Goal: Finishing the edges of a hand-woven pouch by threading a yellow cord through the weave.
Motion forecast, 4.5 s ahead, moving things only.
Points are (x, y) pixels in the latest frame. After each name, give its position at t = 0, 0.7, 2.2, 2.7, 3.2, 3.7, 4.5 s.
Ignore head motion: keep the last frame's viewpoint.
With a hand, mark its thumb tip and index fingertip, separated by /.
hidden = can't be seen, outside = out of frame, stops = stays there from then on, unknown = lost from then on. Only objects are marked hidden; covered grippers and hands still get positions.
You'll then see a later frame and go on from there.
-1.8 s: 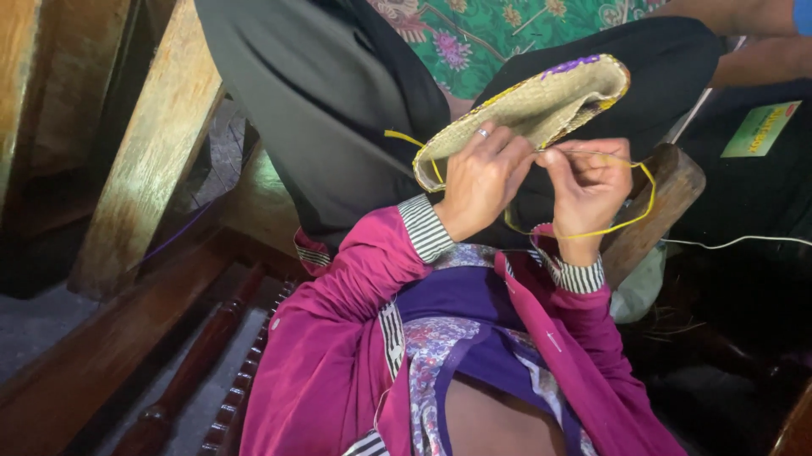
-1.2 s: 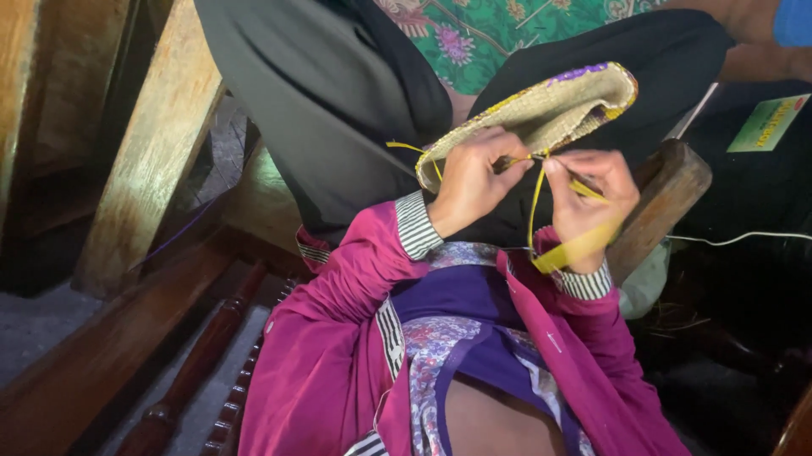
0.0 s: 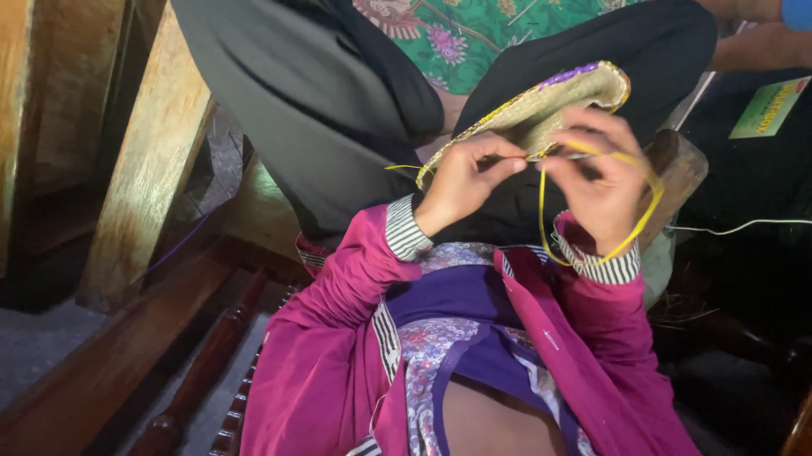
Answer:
woven pouch: (530, 118) (538, 103) (547, 100) (537, 112) (529, 94) (521, 94) (532, 93)
yellow cord: (650, 209) (673, 188) (565, 205) (533, 143) (543, 152) (532, 156) (514, 139)
metal needle: (548, 149) (570, 133) (410, 164) hidden hidden hidden hidden
left hand: (522, 167)/(523, 159) (523, 153)/(525, 143) (536, 164)/(533, 145) (437, 104)/(460, 105) (526, 144)/(526, 109) (513, 134)/(514, 132) (497, 129)/(490, 124)
right hand: (534, 158)/(554, 133) (533, 149)/(544, 134) (552, 152)/(553, 137) (551, 149)/(554, 135) (539, 146)/(536, 118) (536, 149)/(532, 145) (537, 142)/(550, 148)

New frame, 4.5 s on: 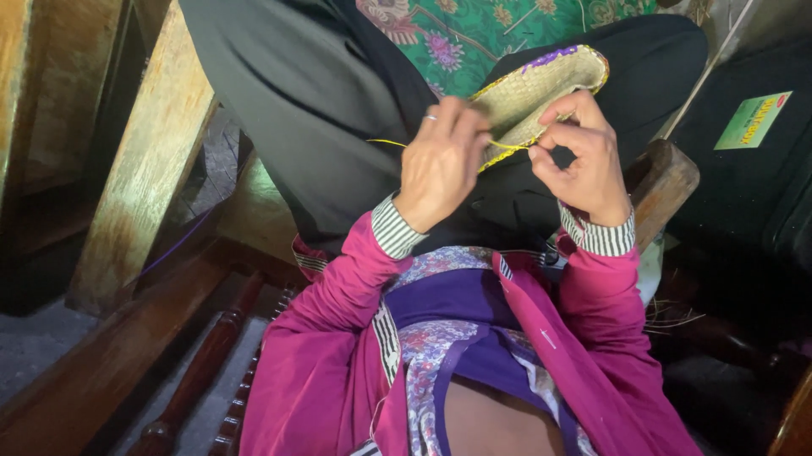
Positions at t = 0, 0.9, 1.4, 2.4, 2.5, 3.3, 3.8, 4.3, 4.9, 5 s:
woven pouch: (523, 101) (511, 111) (515, 110) (527, 90) (500, 87) (496, 98) (520, 152) (526, 132) (519, 138) (515, 136)
yellow cord: (505, 146) (502, 148) (495, 155) (515, 188) (503, 174) (450, 158) (455, 206) (509, 175) (573, 229) (580, 256)
left hand: (488, 136)/(482, 131) (482, 142)/(490, 152) (509, 162)/(505, 156) (500, 176)/(534, 151) (494, 158)/(499, 118) (460, 79)/(453, 70) (465, 149)/(465, 151) (472, 125)/(474, 130) (480, 147)/(480, 122) (475, 137)/(471, 123)
right hand: (528, 149)/(540, 155) (522, 150)/(520, 144) (518, 156)/(519, 150) (532, 145)/(536, 133) (510, 139)/(533, 95) (510, 151)/(542, 120) (537, 171)/(576, 112) (508, 191)/(509, 184) (630, 312)/(633, 331) (645, 372)/(647, 382)

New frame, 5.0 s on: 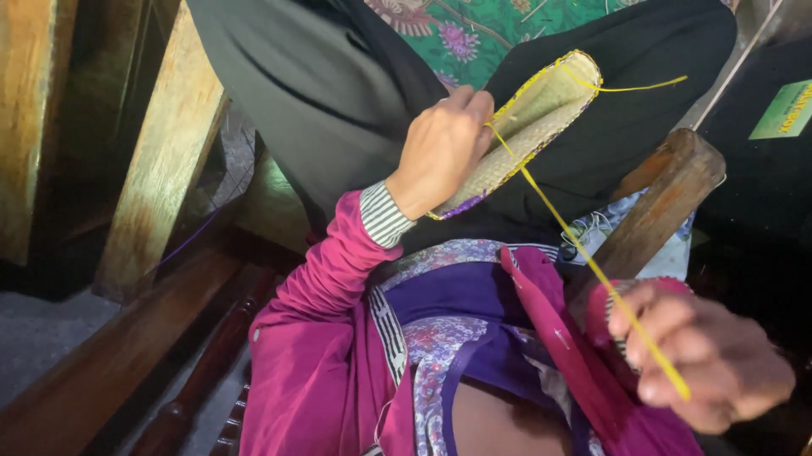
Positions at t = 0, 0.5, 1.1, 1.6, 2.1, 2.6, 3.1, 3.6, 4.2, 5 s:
yellow cord: (590, 260) (622, 243) (582, 15) (514, 72) (535, 47) (539, 47) (524, 44) (573, 41) (566, 55) (598, 98)
metal needle: hidden hidden hidden (499, 142) (502, 139) (513, 111) hidden hidden hidden hidden
left hand: (485, 131)/(480, 117) (484, 142)/(473, 127) (480, 137)/(481, 130) (466, 132)/(472, 124) (457, 145)/(447, 135) (453, 187)/(446, 152) (453, 183)/(441, 147) (446, 145)/(444, 142) (481, 137)/(470, 143) (492, 131)/(497, 131)
right hand: (654, 384)/(655, 393) (722, 430)/(740, 440) (552, 148)/(554, 150) (522, 169)/(519, 145) (515, 152)/(506, 145) (531, 127)/(522, 124) (491, 136)/(502, 121) (501, 134)/(514, 123) (497, 135)/(510, 124) (530, 150)/(520, 150)

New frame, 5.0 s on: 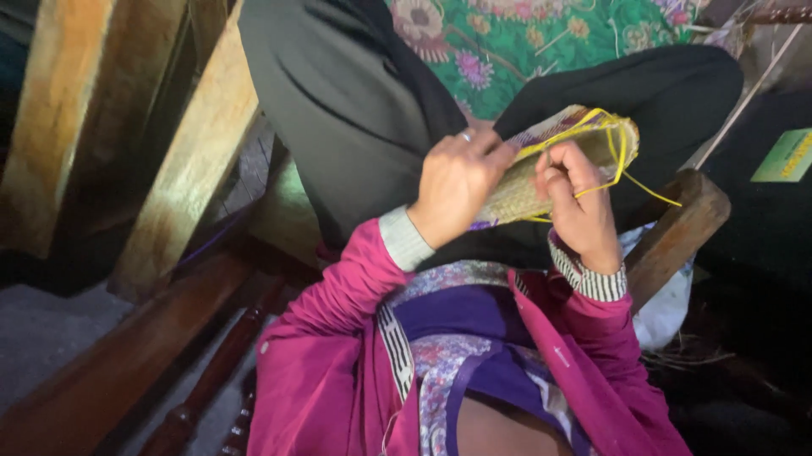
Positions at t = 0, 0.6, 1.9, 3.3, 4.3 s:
woven pouch: (539, 162) (537, 165) (538, 146) (535, 143) (533, 155)
yellow cord: (609, 133) (495, 160) (544, 132) (542, 136) (577, 139)
left hand: (509, 157)/(513, 157) (504, 161)/(505, 159) (507, 179)/(496, 166) (502, 180)/(507, 168) (508, 195)/(526, 158)
right hand: (543, 177)/(533, 176) (524, 170)/(525, 159) (536, 153)/(544, 151) (533, 175)/(515, 155) (546, 182)/(542, 166)

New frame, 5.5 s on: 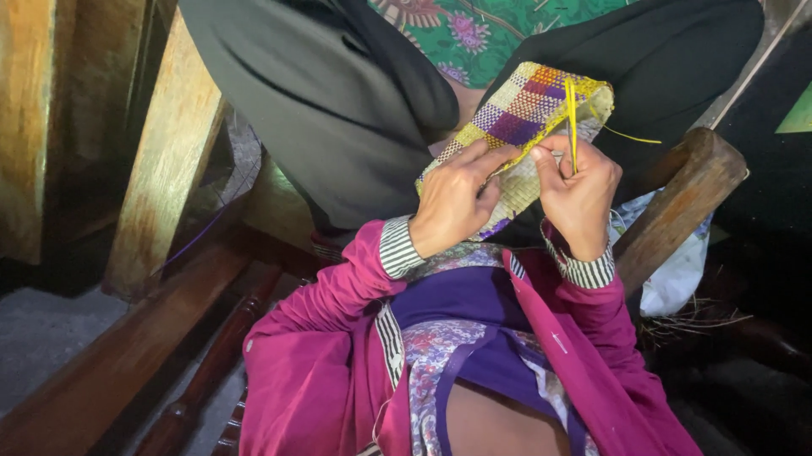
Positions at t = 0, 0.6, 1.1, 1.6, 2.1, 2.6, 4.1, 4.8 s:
woven pouch: (520, 133) (522, 135) (530, 131) (536, 141) (534, 136) (530, 133) (496, 83) (494, 80)
yellow cord: (571, 108) (576, 104) (566, 109) (538, 129) (506, 153) (491, 129) (470, 215) (430, 181)
metal needle: (575, 158) (573, 154) (560, 166) hidden hidden hidden (501, 147) (502, 153)
left hand: (497, 181)/(520, 155) (495, 189)/(521, 153) (502, 171)/(504, 151) (500, 160)/(502, 148) (485, 147)/(490, 134) (479, 146)/(486, 136) (484, 127)/(480, 123) (487, 131)/(483, 120)
right hand: (537, 155)/(541, 151) (533, 154)/(536, 150) (518, 153)/(523, 149) (583, 166)/(558, 166) (553, 181)/(557, 158) (535, 160)/(527, 138) (510, 162)/(507, 150) (512, 169)/(505, 154)

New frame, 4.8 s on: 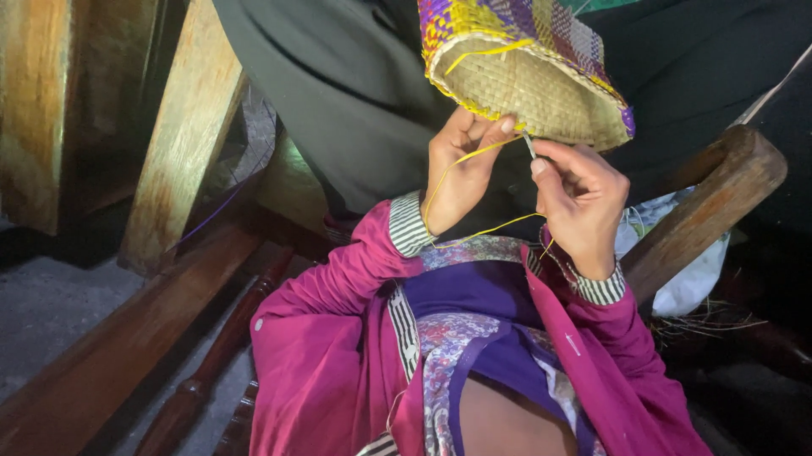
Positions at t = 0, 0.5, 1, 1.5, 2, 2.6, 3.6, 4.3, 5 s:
woven pouch: (527, 66) (525, 71) (524, 79) (528, 85) (520, 80) (535, 86) (533, 156) (544, 159) (536, 161)
yellow cord: (450, 171) (465, 175) (475, 170) (479, 166) (499, 192) (469, 209) (482, 70) (470, 50) (512, 72)
metal needle: (529, 146) (526, 153) (516, 158) (523, 163) (543, 162) (542, 214) (499, 134) (499, 128) hidden
left hand: (515, 121)/(511, 109) (512, 137)/(506, 130) (506, 133)/(494, 134) (514, 132)/(501, 126) (529, 157)/(523, 131) (522, 175)/(529, 153) (462, 136)/(476, 141) (510, 142)/(523, 118) (503, 151)/(510, 134)
right hand: (538, 163)/(532, 147) (533, 169)/(527, 151) (515, 168)/(519, 165) (520, 166)/(523, 167) (547, 165)/(549, 163) (533, 175)/(564, 174) (527, 152)/(526, 127) (547, 131)/(541, 128) (531, 139)/(531, 139)

